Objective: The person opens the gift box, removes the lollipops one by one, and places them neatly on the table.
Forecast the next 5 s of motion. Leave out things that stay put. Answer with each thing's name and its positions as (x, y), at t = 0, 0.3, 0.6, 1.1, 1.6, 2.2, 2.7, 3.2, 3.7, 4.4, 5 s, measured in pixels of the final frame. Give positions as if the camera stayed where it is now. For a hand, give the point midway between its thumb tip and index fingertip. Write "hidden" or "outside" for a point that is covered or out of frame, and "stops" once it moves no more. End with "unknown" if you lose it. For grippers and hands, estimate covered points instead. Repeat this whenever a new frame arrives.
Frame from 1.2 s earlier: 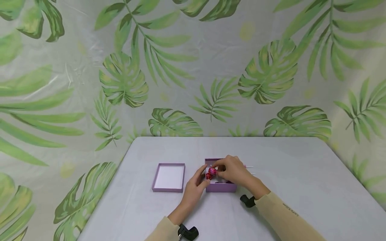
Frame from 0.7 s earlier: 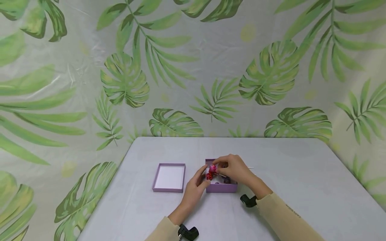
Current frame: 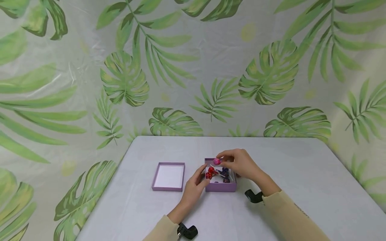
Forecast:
pink lollipop: (218, 161) (224, 160) (229, 160) (240, 166) (245, 174) (243, 182) stops
right hand: (221, 161) (227, 160) (232, 160) (242, 165) (248, 172) (246, 180) (249, 181) (251, 179) stops

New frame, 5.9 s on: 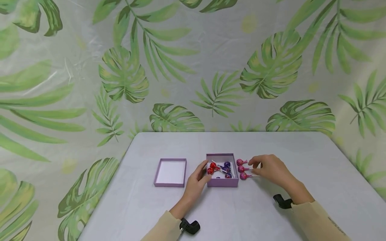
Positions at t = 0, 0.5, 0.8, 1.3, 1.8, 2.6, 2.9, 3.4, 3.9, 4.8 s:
purple lollipop: (229, 170) (229, 170) (229, 170) (226, 172) (224, 173) (218, 174) (216, 173) (217, 167) (224, 163) (240, 163)
right hand: (252, 167) (241, 166) (235, 167) (227, 173) (226, 176) (224, 175) (222, 174) (222, 166) (230, 163) (245, 165)

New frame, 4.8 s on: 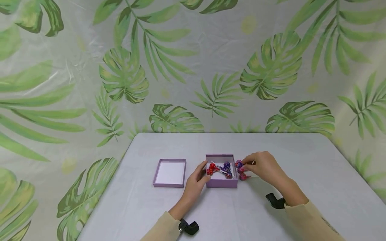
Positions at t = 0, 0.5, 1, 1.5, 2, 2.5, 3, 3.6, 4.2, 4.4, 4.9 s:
purple lollipop: (239, 164) (247, 173) (248, 184) (246, 186) stops
right hand: (245, 166) (251, 173) (253, 183) (252, 185) (250, 185) (249, 184) (250, 184) (245, 170) (230, 167) (227, 169) (226, 170)

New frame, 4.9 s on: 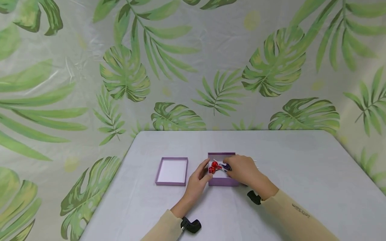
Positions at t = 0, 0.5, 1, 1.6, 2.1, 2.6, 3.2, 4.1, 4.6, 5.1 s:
purple lollipop: (228, 165) (227, 165) (226, 165) (222, 163) (226, 162) (231, 165) (237, 172) (244, 182) (247, 189) (247, 191)
right hand: (228, 168) (227, 168) (226, 165) (227, 159) (232, 158) (237, 161) (245, 168) (254, 178) (256, 185) (259, 188)

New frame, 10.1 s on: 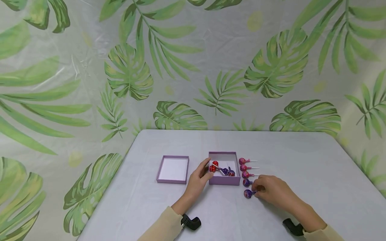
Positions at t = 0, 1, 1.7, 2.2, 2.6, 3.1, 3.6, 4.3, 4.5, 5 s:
right hand: (255, 192) (257, 189) (243, 171) (228, 168) (220, 169) (218, 172) (219, 170) (220, 164) stops

